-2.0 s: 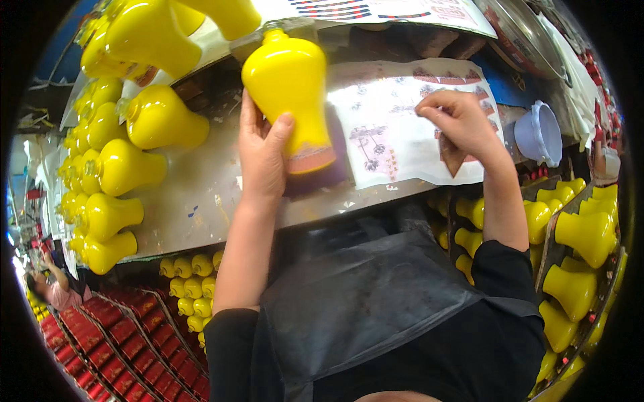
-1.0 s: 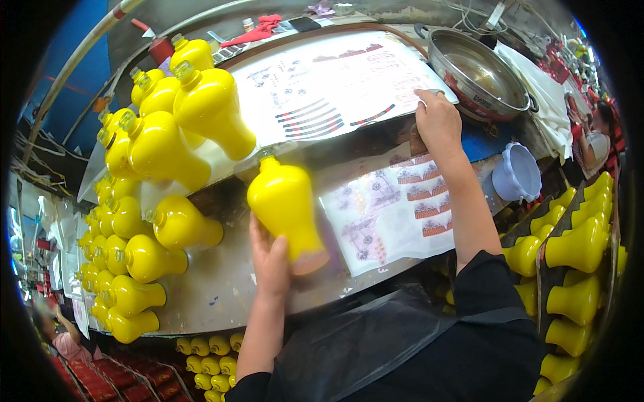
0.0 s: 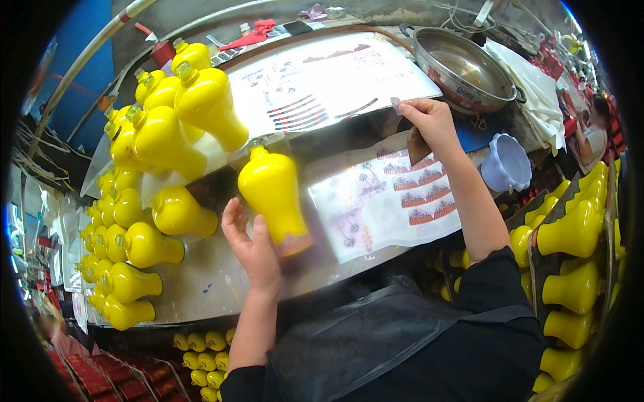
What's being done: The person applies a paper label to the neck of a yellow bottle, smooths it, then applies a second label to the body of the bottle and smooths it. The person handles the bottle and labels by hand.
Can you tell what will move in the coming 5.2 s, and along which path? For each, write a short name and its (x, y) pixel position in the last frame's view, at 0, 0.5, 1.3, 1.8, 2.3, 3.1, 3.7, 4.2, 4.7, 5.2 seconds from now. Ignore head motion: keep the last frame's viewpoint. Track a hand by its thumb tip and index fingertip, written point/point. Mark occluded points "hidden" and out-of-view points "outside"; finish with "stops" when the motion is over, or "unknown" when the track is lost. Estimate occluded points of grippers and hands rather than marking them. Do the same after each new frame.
flat brown scraper: (417, 147) (405, 249) (323, 220) (316, 201) (313, 211) (315, 214) (315, 216) (315, 216) (343, 243) (335, 249)
translucent label with Chinese characters: (396, 105) (326, 170) (281, 207) (282, 192) stops
left hand: (261, 217)/(238, 198) (324, 189)/(316, 181) (260, 211)/(257, 194) (297, 211)/(246, 191) (290, 205)/(261, 171) (291, 209)/(245, 173) (289, 217)/(241, 189) (289, 220)/(243, 191) (270, 224)/(249, 199) (272, 215)/(248, 196)
right hand: (402, 105)/(398, 103) (370, 190)/(332, 178) (273, 184)/(279, 180) (276, 163)/(281, 160) (281, 180)/(273, 161) (278, 186)/(260, 165) (285, 190)/(267, 167) (280, 187)/(265, 156) (305, 211)/(308, 165) (294, 209)/(304, 165)

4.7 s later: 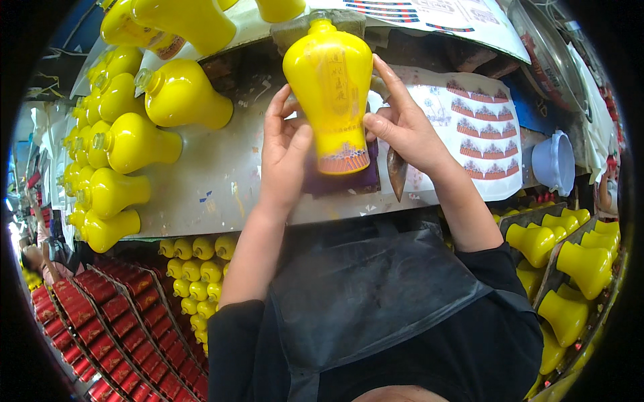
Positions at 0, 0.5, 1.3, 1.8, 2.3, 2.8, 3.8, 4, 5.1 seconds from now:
flat brown scraper: (396, 173) (386, 176) (379, 180) (379, 181) (379, 181) (393, 132) (397, 125) (398, 123) (425, 84)
left hand: (312, 125)/(285, 87) (319, 113)/(285, 83) (328, 114)/(286, 82) (327, 116)/(286, 82) (327, 117)/(287, 83) (341, 111)/(311, 52) (347, 113)/(316, 49) (346, 114)/(313, 51) (344, 112)/(301, 46)
right hand: (362, 119)/(373, 65) (352, 113)/(369, 63) (351, 114)/(366, 72) (351, 115)/(366, 71) (352, 113)/(365, 73) (364, 68)/(347, 37) (347, 83)/(329, 46) (346, 83)/(328, 42) (424, 21)/(395, 41)

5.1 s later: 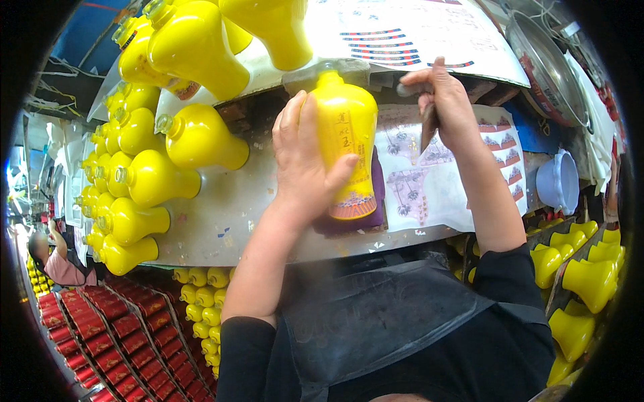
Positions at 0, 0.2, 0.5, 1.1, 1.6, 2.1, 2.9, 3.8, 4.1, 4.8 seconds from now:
flat brown scraper: (428, 125) (421, 126) (363, 102) (396, 200) (390, 207) (384, 144) hidden (385, 148) (373, 148) (390, 208)
translucent label with Chinese characters: (345, 138) (346, 138) (346, 135) (343, 133) (339, 132) (341, 133) (345, 132) (338, 132) (331, 132) (336, 132)
left hand: (352, 158)/(311, 96) (351, 158)/(306, 95) (343, 153)/(295, 97) (325, 168)/(298, 128) (332, 170)/(296, 129) (350, 168)/(293, 126) (301, 164)/(303, 137) (331, 163)/(313, 131) (320, 163)/(318, 135) (332, 162)/(310, 126)
right hand: (424, 62)/(399, 82) (422, 99)/(406, 94) (376, 111)/(360, 95) (379, 151)/(373, 134) (361, 168)/(359, 136) (388, 148)/(388, 129) (340, 226)/(322, 216) (377, 154)/(382, 132) (377, 155)/(378, 141) (364, 159)/(362, 136)

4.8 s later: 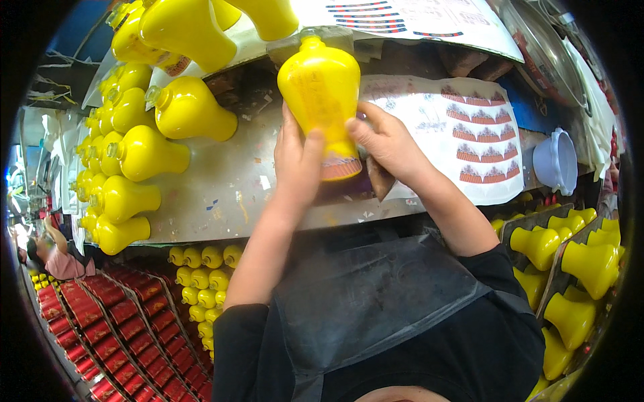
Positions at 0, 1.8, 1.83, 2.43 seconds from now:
flat brown scraper: (379, 176) (343, 48) (342, 49) (329, 39)
translucent label with Chinese characters: (322, 98) (338, 102) stops
left hand: (317, 125)/(296, 94) (303, 59)/(307, 57) (302, 59)/(307, 56) (300, 63)/(303, 50)
right hand: (350, 124)/(350, 104) (340, 32)/(331, 16) (337, 37)/(328, 21) (331, 31)/(320, 14)

